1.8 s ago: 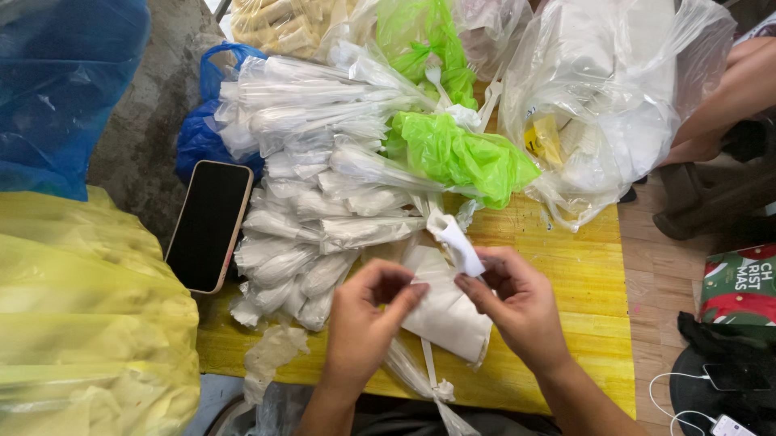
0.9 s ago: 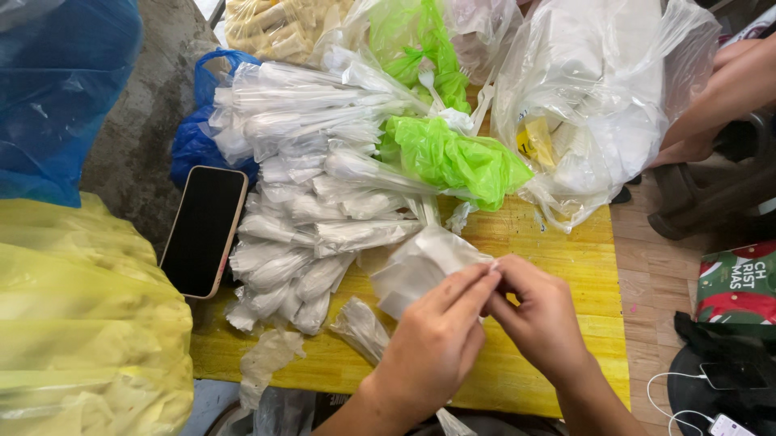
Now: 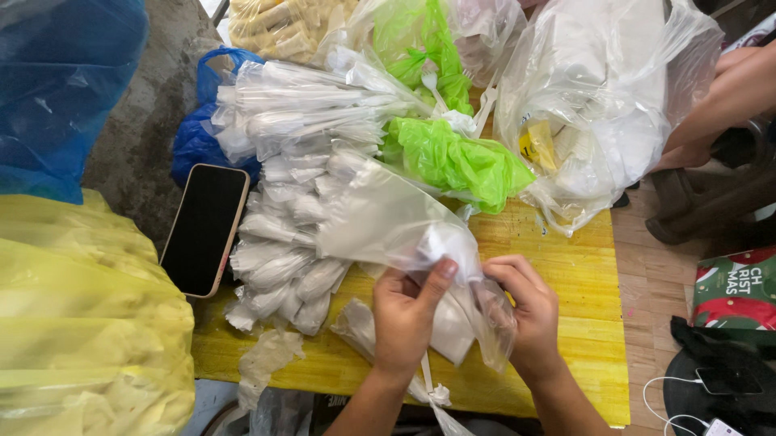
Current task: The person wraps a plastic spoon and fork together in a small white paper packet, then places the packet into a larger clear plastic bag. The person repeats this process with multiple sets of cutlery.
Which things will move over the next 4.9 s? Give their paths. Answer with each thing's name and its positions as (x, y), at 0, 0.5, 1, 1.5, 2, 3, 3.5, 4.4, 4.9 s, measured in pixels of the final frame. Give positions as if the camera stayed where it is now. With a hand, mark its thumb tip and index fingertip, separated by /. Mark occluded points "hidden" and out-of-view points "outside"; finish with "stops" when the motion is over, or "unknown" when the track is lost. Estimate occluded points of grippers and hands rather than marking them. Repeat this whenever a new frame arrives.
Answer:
napkin-wrapped cutlery set: (457, 254) (453, 264) (447, 258) (443, 259) (385, 242) (433, 296) (383, 284) (379, 280) (499, 372)
small clear plastic bag: (418, 242) (433, 260) (446, 268) (448, 267) (417, 278) (436, 310) (415, 300) (388, 284) (509, 355)
left hand: (451, 269)/(450, 263) (438, 270)/(429, 242) (473, 292)/(465, 272) (467, 285)/(443, 260) (363, 237)/(356, 229) (425, 235)/(435, 268) (333, 208)/(346, 263) (497, 295)/(469, 307) (526, 347)/(510, 319)
right hand: (475, 291)/(483, 273) (471, 300)/(480, 275) (465, 291)/(481, 271) (468, 289)/(471, 275) (479, 316)/(479, 308) (438, 330)/(439, 338) (467, 326)/(472, 352) (496, 325)/(506, 336) (528, 296)/(533, 303)

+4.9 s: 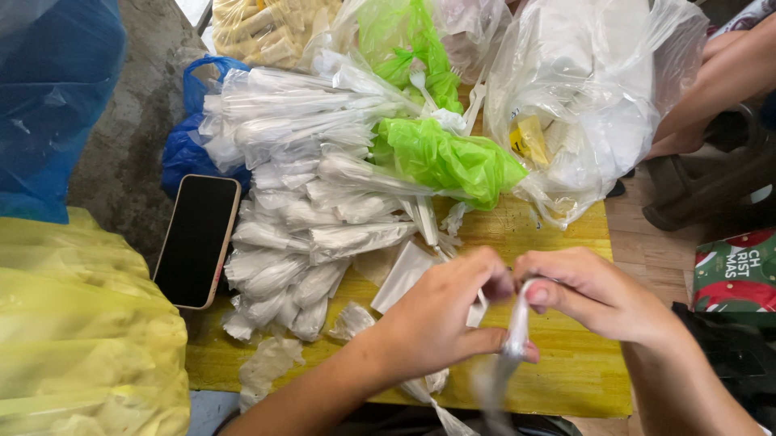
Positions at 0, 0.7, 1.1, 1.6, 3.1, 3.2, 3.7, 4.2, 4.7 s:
napkin-wrapped cutlery set: (500, 369) (482, 270) (480, 238) (516, 196) (491, 393) (490, 397) (438, 357) (365, 325) (355, 329)
small clear plastic bag: (509, 351) (484, 265) (480, 247) (507, 210) (488, 387) (488, 391) (443, 348) (388, 321) (390, 323)
left hand: (524, 344)/(508, 316) (472, 281)/(467, 280) (480, 286)/(472, 295) (485, 273)/(471, 274) (467, 349)/(454, 341) (469, 350)/(454, 342) (448, 311)/(461, 302) (463, 310)/(455, 301) (463, 321)/(452, 309)
right hand: (526, 292)/(531, 298) (495, 263)/(510, 286) (497, 291)/(494, 301) (478, 308)/(479, 289) (484, 362)/(481, 347) (484, 366)/(485, 348) (471, 322)/(479, 310) (478, 312)/(478, 295) (512, 302)/(513, 286)

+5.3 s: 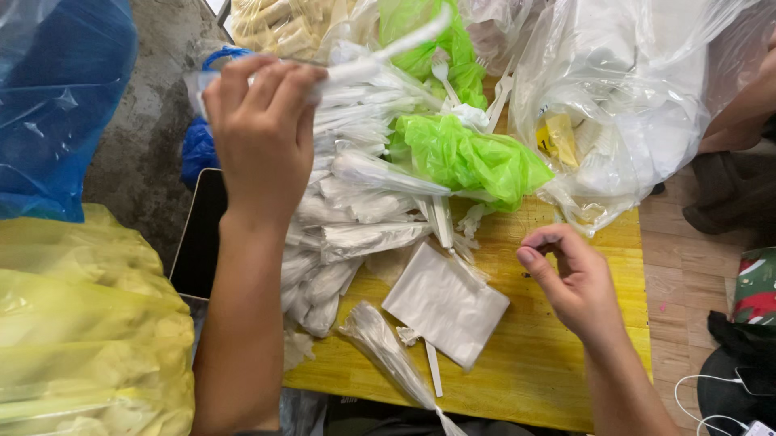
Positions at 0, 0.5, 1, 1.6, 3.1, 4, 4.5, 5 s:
napkin-wrapped cutlery set: (273, 82) (326, 105) (326, 105) (326, 105) (326, 105) (326, 105) hidden hidden
small clear plastic bag: (321, 75) (355, 96) (355, 96) (355, 96) (355, 96) (355, 96) hidden hidden
crumpled green plastic bag: (470, 157) (470, 157) (493, 168) (567, 230) (362, 219) (304, 291) (332, 289) (480, 95)
white plastic spoon: hidden hidden hidden hidden (476, 233) (525, 222) (575, 226) (551, 243)
left hand: (318, 104)/(320, 87) (362, 146)/(350, 98) (448, 184)/(454, 148) (460, 227)/(468, 196) (377, 221)/(409, 204) (306, 240)/(313, 226) (357, 256)/(347, 237) (434, 48)/(430, 25)
right hand: (523, 256)/(527, 246) (511, 263)/(516, 255) (507, 264)/(555, 219) (590, 243)/(615, 249) (517, 248)/(514, 211) (589, 253)/(572, 267) (591, 260)/(591, 260) (576, 278)/(579, 276)

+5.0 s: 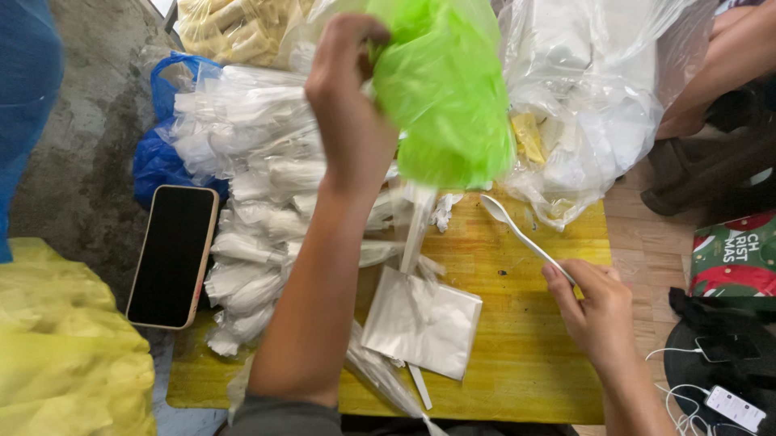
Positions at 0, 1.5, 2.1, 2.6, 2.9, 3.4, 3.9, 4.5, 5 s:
crumpled green plastic bag: (446, 97) (443, 63) stops
white plastic spoon: (524, 237) (533, 226) (503, 258) (493, 266) (501, 261) (506, 254) (489, 261) (493, 257) (476, 277)
crumpled white tissue: hidden (442, 139) (507, 223) (498, 228) (454, 206) (506, 245) (492, 235) (501, 250) (446, 181)
left hand: (396, 50)/(391, 28) (429, 144)/(425, 135) (481, 225)/(477, 211) (481, 230)/(476, 208) (435, 207)/(438, 190) (483, 246)/(489, 221) (489, 237)/(482, 232) (499, 254)/(491, 243) (445, 190)/(441, 172)
right hand: (550, 270)/(552, 268) (580, 273)/(548, 273) (538, 290)/(511, 296) (501, 290)/(488, 289) (507, 290)/(494, 285) (505, 280)/(498, 276) (493, 290)/(485, 283) (505, 285)/(497, 286) (488, 306)/(480, 311)

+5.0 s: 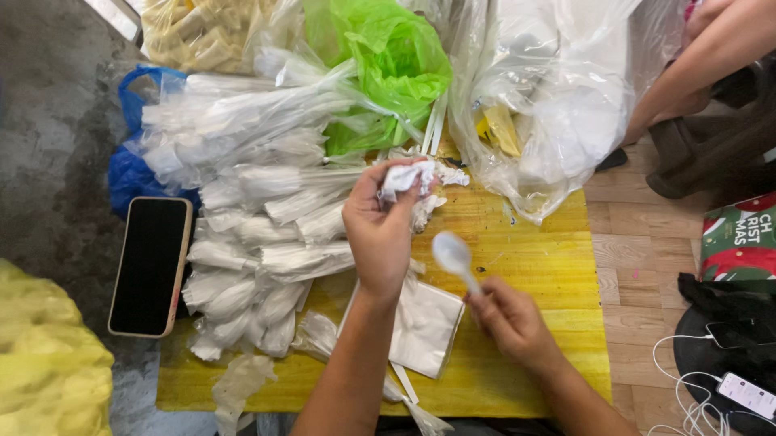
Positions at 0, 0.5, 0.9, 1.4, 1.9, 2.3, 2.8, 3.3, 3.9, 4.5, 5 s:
crumpled green plastic bag: (396, 63) (396, 63) (396, 63) (396, 63) (396, 63) (396, 63) (396, 63) (396, 63) (422, 97) (440, 136) (434, 111)
open green plastic bag: (330, 33) (330, 33) (330, 33) (330, 33) (330, 33) (330, 33) outside (358, 18) (363, 0) (383, 15) (363, 16)
white plastic spoon: (464, 272) (485, 265) (468, 274) (523, 286) (568, 270) (549, 278) (540, 290) (538, 290) (530, 274) (535, 271) (538, 274)
crumpled white tissue: (407, 180) (467, 242) (452, 262) (503, 292) (417, 139) (436, 143) stops
white plastic fork: hidden hidden hidden hidden hidden hidden hidden hidden (317, 96) (388, 97) (438, 78)
left hand: (420, 187)/(416, 169) (477, 255)/(481, 236) (456, 276)/(469, 267) (495, 301)/(502, 288) (426, 150)/(409, 144) (401, 84)/(396, 80) (397, 53)/(401, 43) (392, 50)/(390, 37) (313, 40)/(313, 33) (377, 43)/(380, 41) (398, 35)/(387, 34)
right hand: (477, 302)/(469, 306) (485, 287)/(482, 282) (486, 298)/(484, 289) (527, 280)/(506, 266) (621, 242)/(582, 252) (575, 264)/(555, 258) (550, 287)/(535, 271) (549, 286)/(534, 273) (540, 267)/(505, 250) (539, 266)/(513, 253) (545, 268)/(518, 256)

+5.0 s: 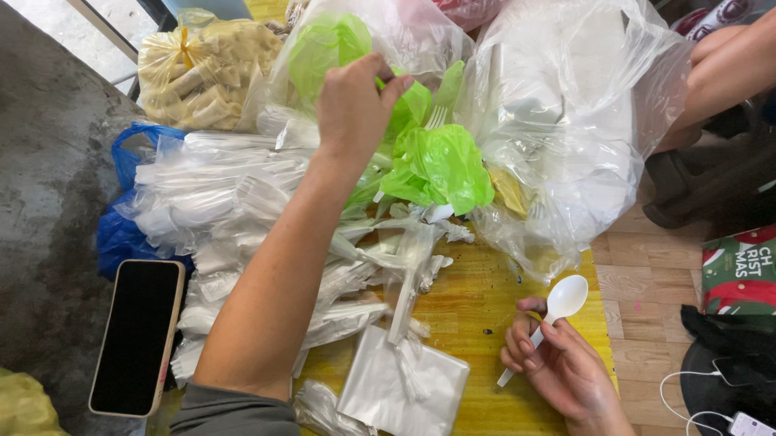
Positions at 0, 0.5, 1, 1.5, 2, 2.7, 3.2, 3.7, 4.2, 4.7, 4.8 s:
open green plastic bag: (364, 73) (359, 74) (366, 79) (363, 86) (372, 82) (358, 98) stops
white plastic spoon: (544, 327) (547, 331) (549, 332) (548, 329) (547, 327) (537, 312) (473, 336) (456, 319) (450, 316) (524, 303) (537, 292)
white plastic fork: hidden hidden hidden hidden hidden (463, 341) (468, 352) (453, 320) (447, 312) (533, 301) (550, 293)
left hand: (397, 84)/(386, 83) (358, 106)/(356, 81) (361, 119)/(347, 103) (359, 107)/(348, 115) (363, 106)/(361, 93) (443, 277)/(445, 271) (435, 311)/(432, 303) (419, 295)/(404, 272) (427, 307)/(432, 269) (496, 238)/(507, 226) (533, 178)/(528, 175)
right hand: (552, 321)/(523, 306) (555, 327)/(527, 312) (558, 328)/(531, 313) (557, 325)/(531, 313) (554, 320)/(530, 312) (529, 317)/(502, 299) (486, 335)/(462, 328) (449, 336)/(453, 306) (455, 334)/(452, 291) (519, 311)/(505, 304) (537, 304)/(521, 294)

